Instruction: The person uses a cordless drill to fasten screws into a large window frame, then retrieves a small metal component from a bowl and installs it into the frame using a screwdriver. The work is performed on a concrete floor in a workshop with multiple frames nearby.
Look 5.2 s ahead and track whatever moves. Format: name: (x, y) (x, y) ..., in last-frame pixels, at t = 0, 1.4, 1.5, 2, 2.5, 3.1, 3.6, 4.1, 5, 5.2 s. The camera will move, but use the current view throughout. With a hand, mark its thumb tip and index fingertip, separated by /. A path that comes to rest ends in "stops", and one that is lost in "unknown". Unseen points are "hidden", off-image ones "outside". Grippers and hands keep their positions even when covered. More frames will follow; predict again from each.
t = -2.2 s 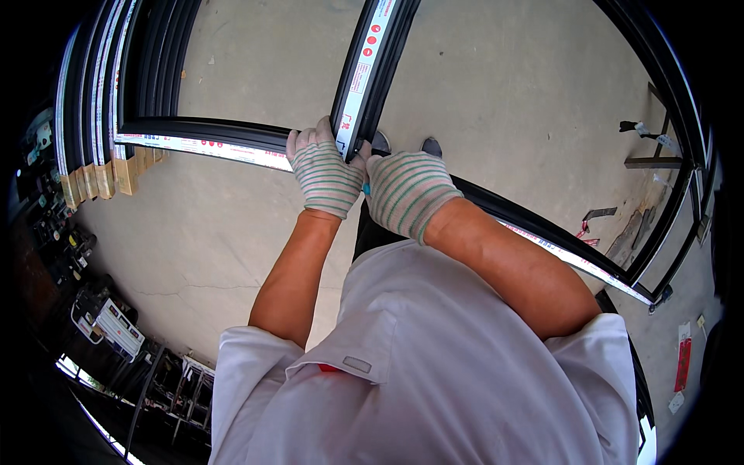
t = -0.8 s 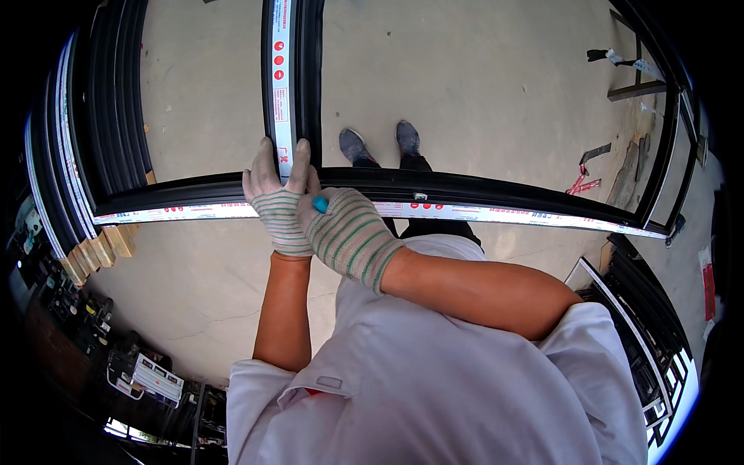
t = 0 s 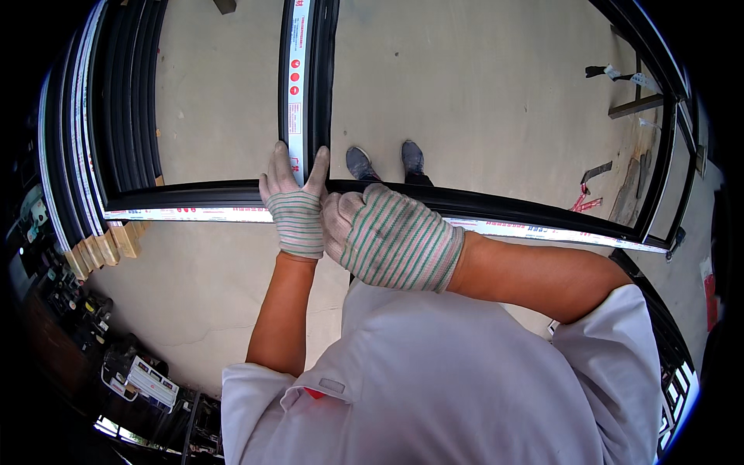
teal T-handle screwdriver: hidden hidden (321, 250) (328, 221) (325, 247) (302, 233) (312, 245) (322, 257) (319, 225) (318, 219)
left hand: (319, 177)/(325, 146) (324, 176)/(321, 147) (321, 175)/(321, 146) (322, 167)/(292, 145) (320, 164)/(285, 145) (318, 168)/(300, 147) (321, 165)/(291, 143) (321, 160)/(275, 149) (319, 160)/(277, 149) (318, 166)/(280, 148)
right hand: (346, 253)/(343, 231) (337, 242)/(332, 215) (343, 238)/(342, 217) (330, 233)/(335, 181) (320, 220)/(346, 238) (328, 238)/(344, 223) (335, 228)/(326, 199) (330, 237)/(331, 211) (325, 237)/(321, 200) (337, 230)/(338, 210)

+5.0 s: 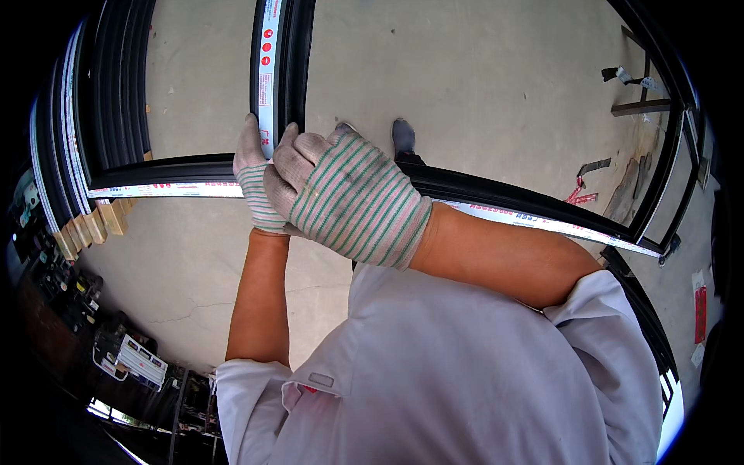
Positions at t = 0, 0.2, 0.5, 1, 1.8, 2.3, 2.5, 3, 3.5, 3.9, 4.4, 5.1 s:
teal T-handle screwdriver: (288, 200) (288, 193) (288, 183) (284, 183) (277, 184) (279, 181) (281, 179) (286, 185) hidden hidden hidden (333, 203)
left hand: (296, 132)/(255, 121) (296, 138)/(257, 120) (295, 140)/(271, 116) (296, 146)/(269, 121) (289, 139)/(251, 122) (271, 143)/(256, 127) (276, 140)/(255, 124) (264, 153)/(240, 127) (291, 151)/(253, 125) (285, 154)/(278, 129) (286, 142)/(264, 118) (297, 144)/(277, 111)
right hand: (290, 213)/(286, 173) (305, 206)/(307, 184) (289, 214)/(310, 203) (308, 202)/(299, 186) (292, 195)/(294, 165) (298, 208)/(270, 172) (301, 204)/(270, 171) (308, 202)/(274, 173) (302, 193)/(273, 172) (303, 199)/(280, 171) (302, 203)/(296, 181) (301, 167)/(343, 186)

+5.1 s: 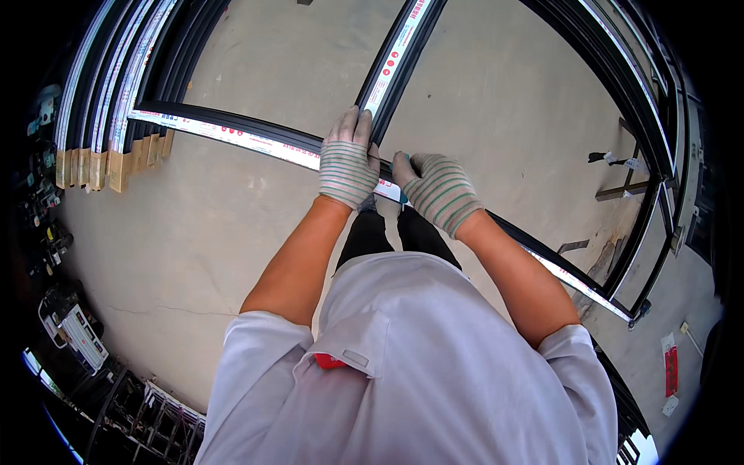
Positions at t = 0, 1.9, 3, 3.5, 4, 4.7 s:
teal T-handle screwdriver: (403, 194) (410, 176) (414, 160) (410, 165) (400, 174) (396, 168)
left hand: (370, 148)/(371, 114) (377, 144)/(382, 115) (374, 149)/(372, 114) (371, 162)/(364, 127) (361, 168)/(354, 136) (339, 161)/(343, 138)
right hand: (393, 155)/(411, 185) (415, 145)/(415, 186) (399, 163)/(401, 189) (398, 174)/(414, 129) (396, 194)/(422, 154) (397, 153)/(417, 194)

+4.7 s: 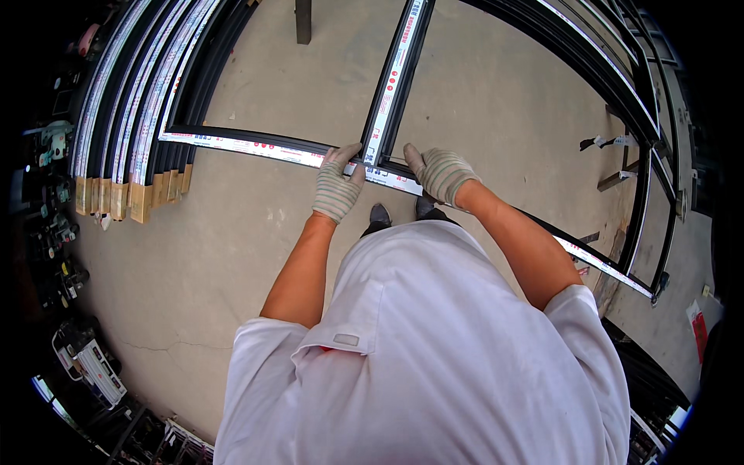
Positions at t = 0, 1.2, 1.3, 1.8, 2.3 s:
teal T-handle screwdriver: (407, 163) (450, 146) (460, 159) (509, 187) (529, 204)
left hand: (358, 167)/(359, 146) (322, 438)/(356, 332) (332, 441)/(360, 339) (383, 440)/(387, 328) (500, 387)/(450, 268)
right hand: (406, 149)/(427, 184) (440, 147)/(457, 169) (452, 158)/(463, 181) (506, 183)/(501, 203) (516, 193)/(511, 208)

